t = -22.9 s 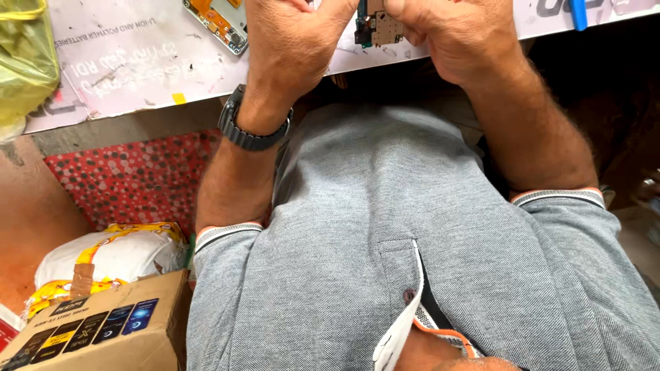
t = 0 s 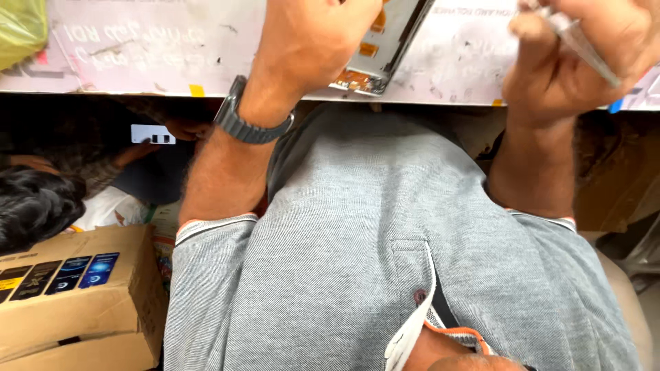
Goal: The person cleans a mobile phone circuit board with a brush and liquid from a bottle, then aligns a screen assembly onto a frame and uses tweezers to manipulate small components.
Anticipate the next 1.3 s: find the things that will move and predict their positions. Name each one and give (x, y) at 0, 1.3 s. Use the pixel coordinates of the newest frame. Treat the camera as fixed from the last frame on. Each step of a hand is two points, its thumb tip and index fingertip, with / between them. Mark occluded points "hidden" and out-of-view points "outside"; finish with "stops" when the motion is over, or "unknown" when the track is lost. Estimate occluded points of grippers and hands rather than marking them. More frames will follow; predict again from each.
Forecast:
metal tweezers: (577, 43) outside
right hand: (513, 16)/(556, 6) outside

